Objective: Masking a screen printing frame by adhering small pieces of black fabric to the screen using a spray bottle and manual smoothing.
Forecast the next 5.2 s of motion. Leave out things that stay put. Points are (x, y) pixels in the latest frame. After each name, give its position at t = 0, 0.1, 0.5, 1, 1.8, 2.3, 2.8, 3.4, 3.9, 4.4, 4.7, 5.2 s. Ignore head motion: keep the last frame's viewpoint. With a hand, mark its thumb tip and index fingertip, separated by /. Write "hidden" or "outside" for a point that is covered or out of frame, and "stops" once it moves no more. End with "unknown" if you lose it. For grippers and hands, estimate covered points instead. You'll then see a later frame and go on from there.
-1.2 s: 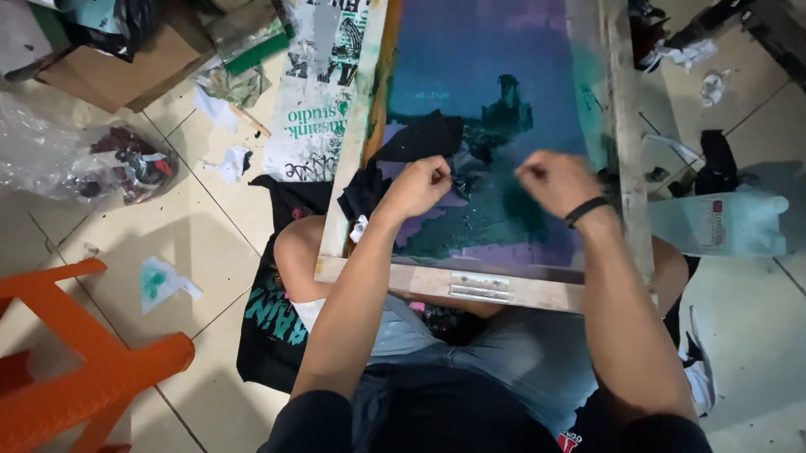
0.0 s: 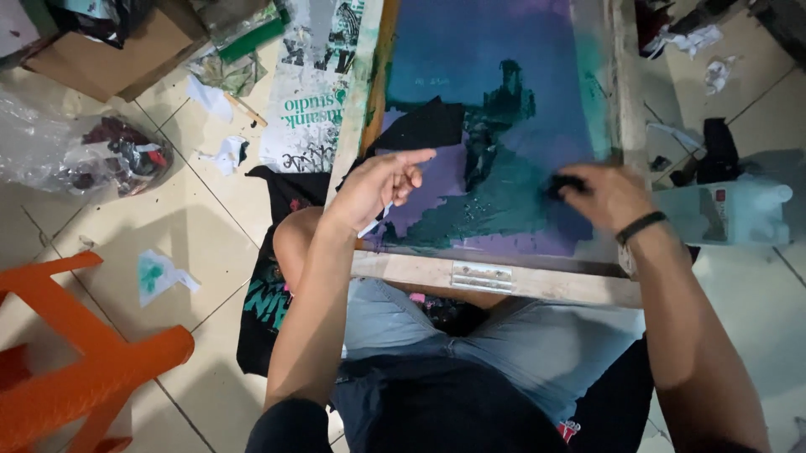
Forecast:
small black fabric wad: (563, 187) (532, 199) (490, 208) (483, 206) (499, 190) (483, 211) (445, 240) (434, 244) (427, 246) (425, 243) (495, 254) (462, 247)
left hand: (402, 161)/(428, 151) (408, 161)/(428, 151) (400, 177)/(443, 192) (404, 170)/(464, 193) (385, 137)/(468, 157) (422, 200)/(432, 182) (417, 207)/(428, 184) (429, 211)/(438, 185) (427, 216)/(435, 190) (431, 210)/(441, 185) (451, 205)/(458, 189) (462, 166)/(472, 153)
right hand: (564, 191)/(559, 171) (530, 206)/(520, 189) (486, 205)/(478, 193) (484, 221)/(475, 209) (508, 189)/(498, 186) (480, 205)/(476, 192) (446, 247)/(439, 241) (441, 258)/(431, 260) (428, 246)/(431, 249) (433, 249)/(433, 250) (497, 255)/(486, 255) (469, 249)/(461, 250)

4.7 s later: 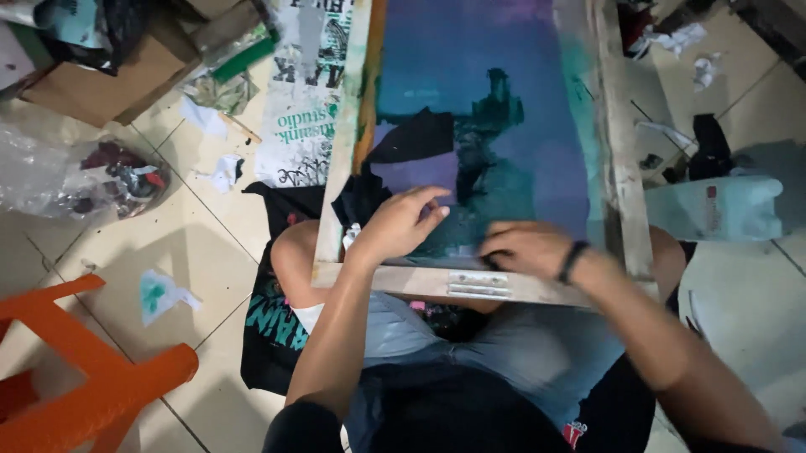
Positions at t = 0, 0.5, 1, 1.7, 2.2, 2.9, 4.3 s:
small black fabric wad: (492, 257) (459, 252) (447, 254) (473, 241) (522, 179) (536, 164) (527, 183)
left hand: (445, 210)/(452, 194) (455, 171)/(464, 158) (448, 166)/(457, 157) (445, 166)/(458, 160) (450, 164)/(460, 157) (479, 188)/(488, 188) (512, 169)/(522, 173)
right hand: (494, 258)/(483, 259) (466, 254)/(458, 254) (448, 256)/(439, 255) (471, 243)/(458, 244) (536, 190)/(537, 159) (530, 158)/(533, 152) (539, 183)/(531, 162)

